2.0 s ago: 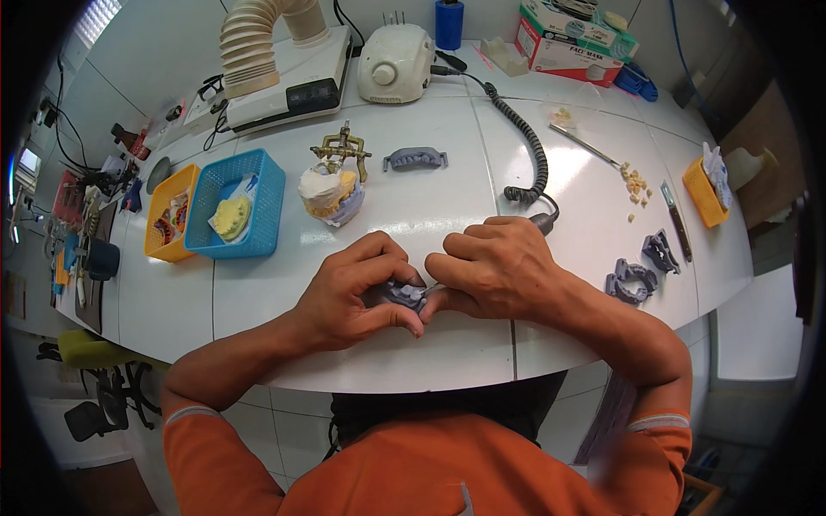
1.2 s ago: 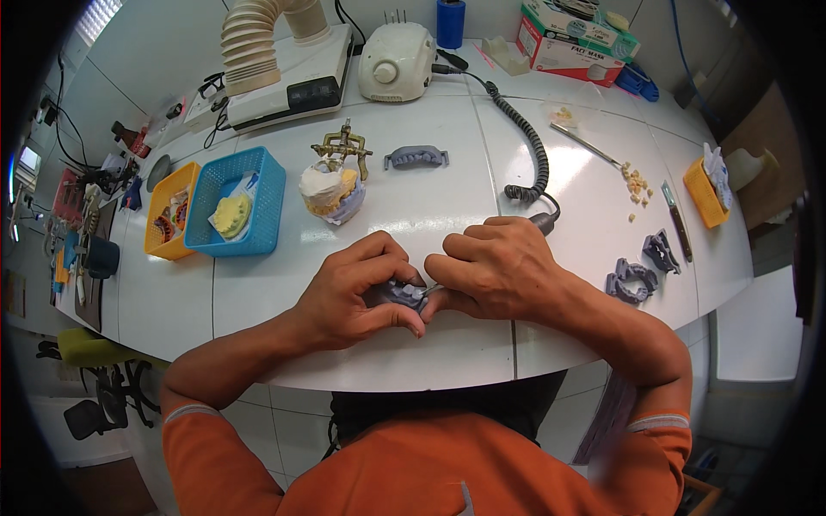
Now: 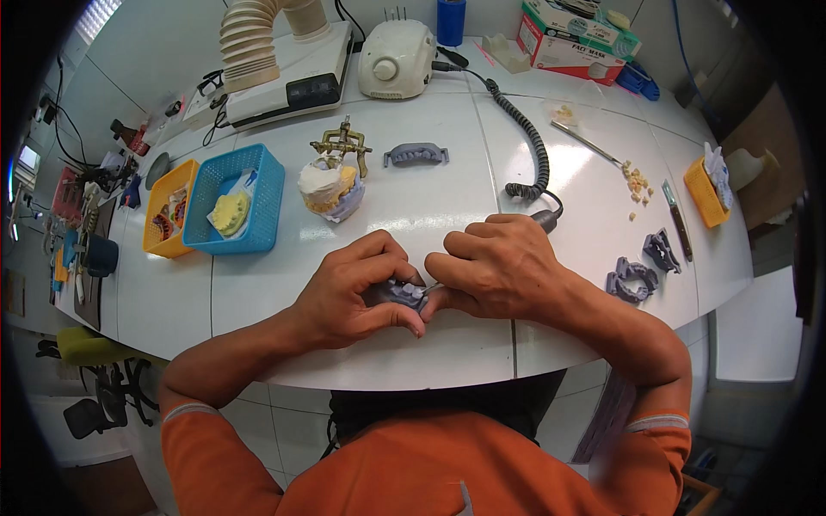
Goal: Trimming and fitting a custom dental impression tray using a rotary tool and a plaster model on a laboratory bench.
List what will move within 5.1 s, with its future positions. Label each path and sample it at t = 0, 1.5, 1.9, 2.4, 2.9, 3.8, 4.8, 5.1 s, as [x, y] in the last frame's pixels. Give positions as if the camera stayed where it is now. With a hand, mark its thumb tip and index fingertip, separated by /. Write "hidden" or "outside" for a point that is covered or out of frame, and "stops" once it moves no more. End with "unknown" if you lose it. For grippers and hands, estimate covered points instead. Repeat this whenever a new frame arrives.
gray dental arch model: [401, 294] [402, 293] [401, 293] [403, 293] [400, 291] [363, 277] [395, 284] [400, 286]
black rotary handpiece with coiled cord: [497, 250] [496, 251] [496, 251] [497, 252] [495, 249] [528, 217] [508, 196] [508, 196]
left hand: [421, 340]/[407, 287] [421, 335]/[408, 285] [421, 335]/[408, 285] [421, 336]/[410, 285] [420, 335]/[409, 281] [378, 298]/[358, 271] [407, 308]/[390, 268] [410, 309]/[394, 272]
right hand: [426, 308]/[455, 271] [420, 309]/[454, 271] [423, 309]/[456, 272] [421, 311]/[456, 274] [421, 308]/[455, 270] [454, 252]/[489, 227] [435, 295]/[411, 274] [438, 297]/[435, 290]

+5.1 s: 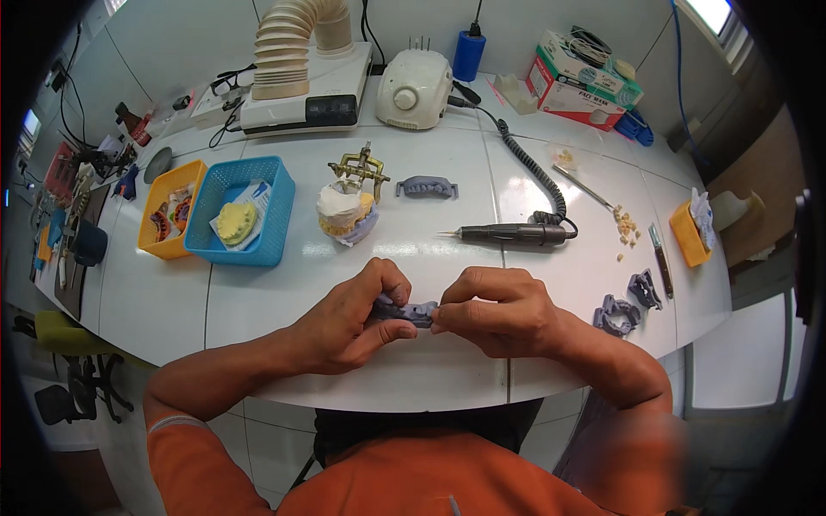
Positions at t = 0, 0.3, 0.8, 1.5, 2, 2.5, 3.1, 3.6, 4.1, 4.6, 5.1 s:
gray dental arch model: [405, 312] [405, 308] [406, 306] [407, 309] [412, 309] [406, 305] [410, 303] [415, 298] [408, 289] stops
gray dental arch model with end posts: [427, 187] [427, 187] [427, 187] [427, 187] [427, 187] [427, 187] [427, 187] [432, 186] [445, 235] [424, 273] [422, 277]
left hand: [412, 334]/[399, 299] [410, 332]/[392, 303] [404, 329]/[392, 304] [406, 332]/[397, 308] [406, 333]/[399, 310] [410, 333]/[401, 301] [413, 332]/[407, 298] [411, 324]/[402, 277] [407, 315]/[399, 266] stops
right hand: [440, 325]/[441, 319] [438, 327]/[450, 304] [438, 325]/[442, 302] [448, 321]/[435, 318] [443, 324]/[447, 310] [441, 323]/[445, 306] [446, 317]/[454, 308] [454, 188]/[452, 176] [452, 268]/[461, 236] [441, 307]/[444, 275] [440, 311]/[443, 279]

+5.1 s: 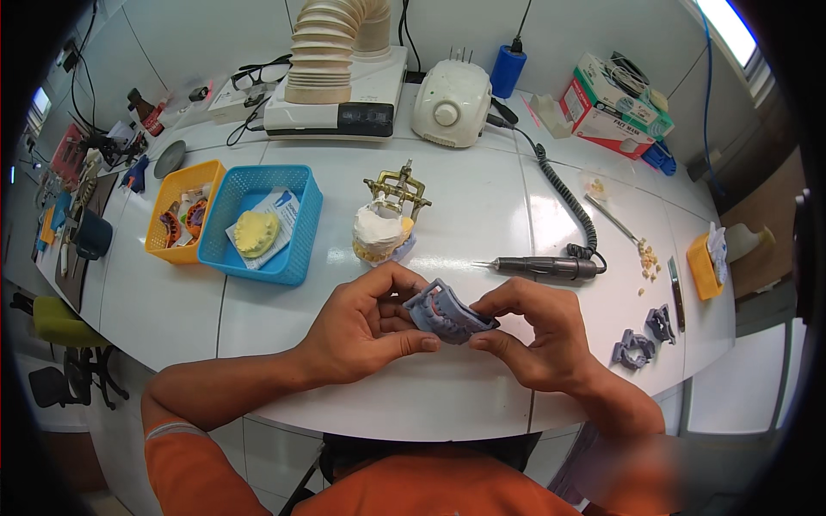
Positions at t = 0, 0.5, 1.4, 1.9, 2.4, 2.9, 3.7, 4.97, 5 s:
gray dental arch model: [436, 321] [435, 324] [433, 330] [433, 330] [433, 332] [434, 333] [440, 338] [416, 322] [417, 320]
gray dental arch model with end posts: [457, 308] [452, 311] [437, 306] [440, 306] [440, 308] [441, 311] [448, 317] [456, 338] [457, 336]
left hand: [430, 344]/[428, 295] [430, 354]/[442, 278] [419, 353]/[412, 285] [416, 345]/[425, 276] [416, 352]/[432, 286] [417, 352]/[434, 288] [424, 355]/[439, 292] [407, 312]/[432, 298] [408, 312]/[432, 297]
right hand: [471, 342]/[477, 311] [470, 340]/[470, 312] [461, 350]/[467, 290] [463, 350]/[467, 297] [460, 349]/[464, 294] [460, 351]/[466, 302] [461, 355]/[463, 303] [460, 346]/[458, 292] [460, 345]/[458, 291]

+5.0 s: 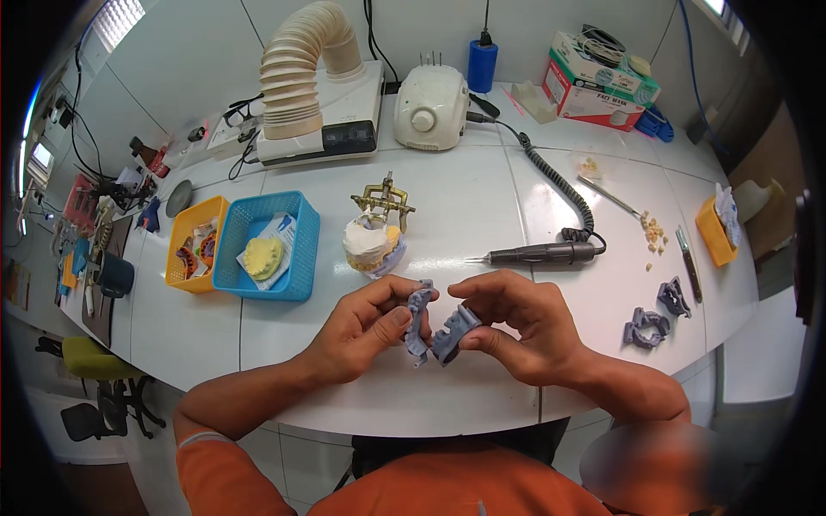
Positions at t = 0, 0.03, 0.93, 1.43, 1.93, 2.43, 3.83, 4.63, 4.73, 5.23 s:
gray dental arch model: [417, 322] [417, 321] [417, 316] [421, 311] [427, 318] [428, 336] [434, 345] stops
gray dental arch model with end posts: [453, 334] [453, 333] [499, 218] [512, 204] stops
black rotary handpiece with coiled cord: [541, 254] [541, 254] [541, 254] [541, 254] [540, 253] [516, 297] [501, 320] stops
left hand: [406, 314]/[431, 298] [406, 314]/[431, 297] [406, 308]/[426, 291] [410, 313]/[419, 289] [418, 313]/[434, 271] [432, 345]/[432, 305] [435, 356]/[433, 333] [442, 362]/[447, 319] stops
right hand: [460, 342]/[451, 290] [459, 340]/[451, 289] [523, 243]/[519, 228] [529, 237]/[534, 222] [516, 267]/[515, 247] [482, 320]/[482, 292] [458, 343]/[488, 327] stops

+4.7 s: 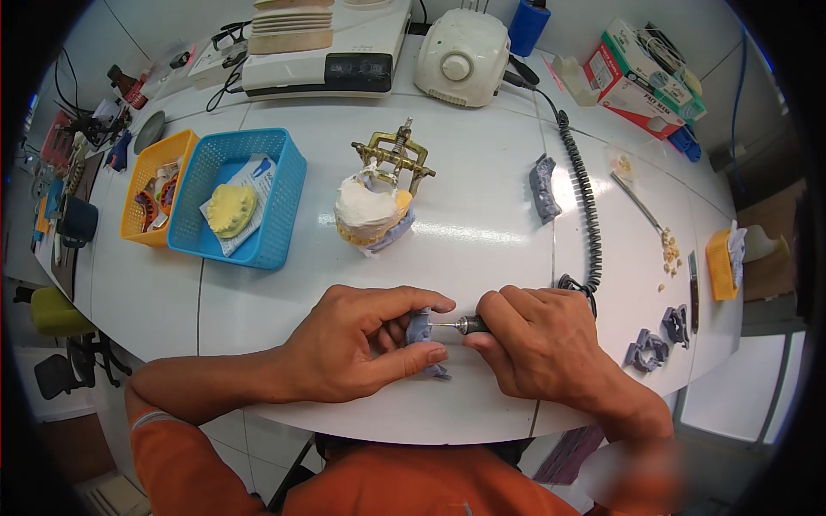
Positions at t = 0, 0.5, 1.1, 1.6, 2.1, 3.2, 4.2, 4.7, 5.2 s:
left hand: [438, 362]/[449, 309] [435, 362]/[450, 309] [432, 363]/[450, 309] [432, 367]/[450, 310] [428, 367]/[449, 312] [424, 362]/[431, 328] stops

